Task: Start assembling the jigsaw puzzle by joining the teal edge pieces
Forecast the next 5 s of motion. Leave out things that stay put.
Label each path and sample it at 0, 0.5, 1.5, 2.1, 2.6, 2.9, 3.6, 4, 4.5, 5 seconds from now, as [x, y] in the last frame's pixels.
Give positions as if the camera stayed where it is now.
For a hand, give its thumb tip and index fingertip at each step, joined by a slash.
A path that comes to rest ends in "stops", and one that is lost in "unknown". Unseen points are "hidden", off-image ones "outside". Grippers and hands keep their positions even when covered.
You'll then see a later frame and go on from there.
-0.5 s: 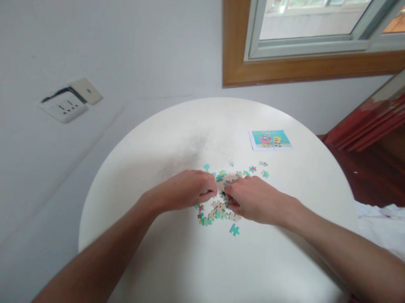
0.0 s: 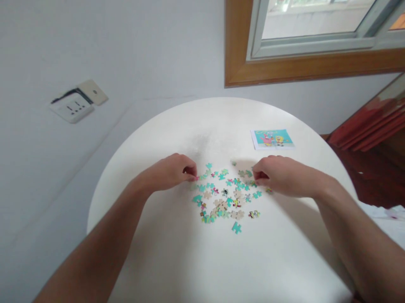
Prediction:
left hand: [193, 179]/[193, 181] [183, 196]/[185, 197] [213, 202]/[211, 212] [210, 197]/[207, 202] [193, 190]/[194, 188] [184, 209]/[188, 206] [188, 205]/[175, 209] [199, 200]/[202, 201] [207, 198]/[207, 198] [207, 197]/[206, 196]
right hand: [263, 181]/[264, 187] [275, 195]/[270, 198] [250, 202]/[252, 204] [252, 242]/[255, 252] [227, 195]/[227, 202] [224, 201]/[226, 208] [222, 210]/[220, 213] [221, 223]/[220, 228] [221, 227]/[220, 229] [219, 219]/[218, 224]

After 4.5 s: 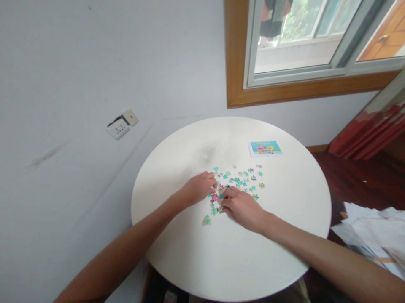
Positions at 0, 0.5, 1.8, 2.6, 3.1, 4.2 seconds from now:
left hand: [214, 190]/[215, 191] [215, 190]/[214, 189] [204, 212]/[205, 214] [217, 205]/[219, 205] [239, 206]/[241, 205] [229, 216]/[229, 218]
right hand: [225, 207]/[225, 210] [224, 202]/[223, 207] [207, 214]/[209, 216] [263, 209]/[256, 205] [242, 192]/[241, 195] [238, 189]/[240, 193]

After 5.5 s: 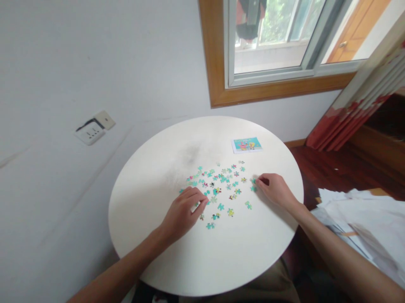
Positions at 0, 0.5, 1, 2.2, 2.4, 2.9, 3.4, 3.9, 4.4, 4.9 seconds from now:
yellow and brown puzzle piece: hidden hidden hidden hidden hidden [216, 182] [246, 183] stops
left hand: [206, 200]/[207, 204] [193, 206]/[195, 188] [201, 198]/[202, 180] [212, 192]/[219, 188] [216, 193]/[219, 191] [215, 185]/[215, 187] [201, 170]/[205, 169] [195, 166]/[199, 167] [196, 169]/[200, 169] [202, 172]/[205, 169]
right hand: [257, 181]/[258, 187] [247, 192]/[248, 176] [228, 189]/[228, 172] [235, 194]/[227, 185] [236, 192]/[228, 185] [216, 182]/[217, 186] [245, 180]/[248, 184] [229, 184]/[227, 170] [222, 163]/[216, 161] [217, 166]/[217, 165]

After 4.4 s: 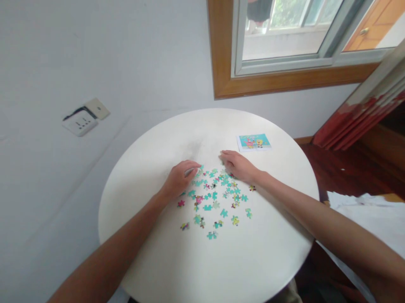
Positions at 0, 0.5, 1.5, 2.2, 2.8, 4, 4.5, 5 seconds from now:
left hand: [197, 168]/[201, 168] [203, 172]/[207, 168] [191, 163]/[193, 163] [188, 181]/[186, 180] [206, 186]/[207, 162] [206, 199]/[208, 164] [203, 214]/[209, 169] [202, 215]/[208, 168]
right hand: [227, 162]/[219, 159] [221, 165]/[220, 164] [234, 170]/[239, 169] [231, 164]/[237, 168] [216, 184]/[208, 165] unknown

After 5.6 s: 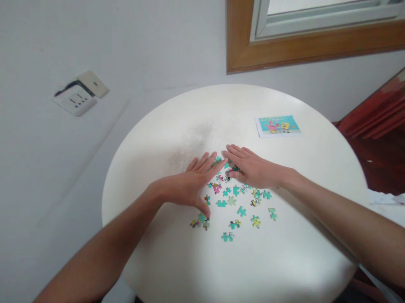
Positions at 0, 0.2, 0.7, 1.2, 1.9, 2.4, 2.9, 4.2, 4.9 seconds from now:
green-teal puzzle piece: [202, 218] [220, 217] stops
left hand: [212, 217]/[225, 161] [215, 213]/[229, 165] [199, 220]/[207, 221] [209, 219]/[207, 223] [226, 174]/[231, 176] [230, 184]/[244, 172] [230, 186]/[239, 176] [205, 146]/[210, 146] [205, 151]/[208, 152]
right hand: [227, 175]/[220, 152] [228, 174]/[221, 152] [229, 162]/[222, 147] [247, 126]/[244, 134] [252, 132]/[246, 137] [253, 148]/[254, 151] [256, 169]/[248, 175] [263, 147]/[254, 150] [258, 148]/[253, 152]

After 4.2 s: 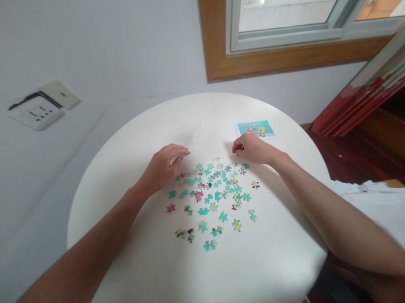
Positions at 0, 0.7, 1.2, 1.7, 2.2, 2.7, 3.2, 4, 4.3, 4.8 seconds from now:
pale green puzzle piece: [216, 159] [216, 159] [216, 159] [216, 159] [216, 159] [216, 159] [212, 157] [202, 163] stops
left hand: [184, 156]/[190, 155] [185, 161]/[189, 161] [189, 164]/[192, 165] [189, 167]/[192, 168] [194, 174]/[197, 171] [194, 175]/[194, 173] [196, 165]/[196, 164] [199, 166]/[201, 160] [198, 164]/[198, 160] [198, 166]/[197, 162]
right hand: [242, 153]/[234, 156] [238, 153]/[233, 158] [235, 154]/[232, 158] [234, 154]/[232, 158] [232, 155]/[231, 158] [232, 154]/[231, 158] [214, 157]/[212, 159] [201, 164]/[206, 164] [202, 165]/[205, 165] [202, 161]/[203, 165]

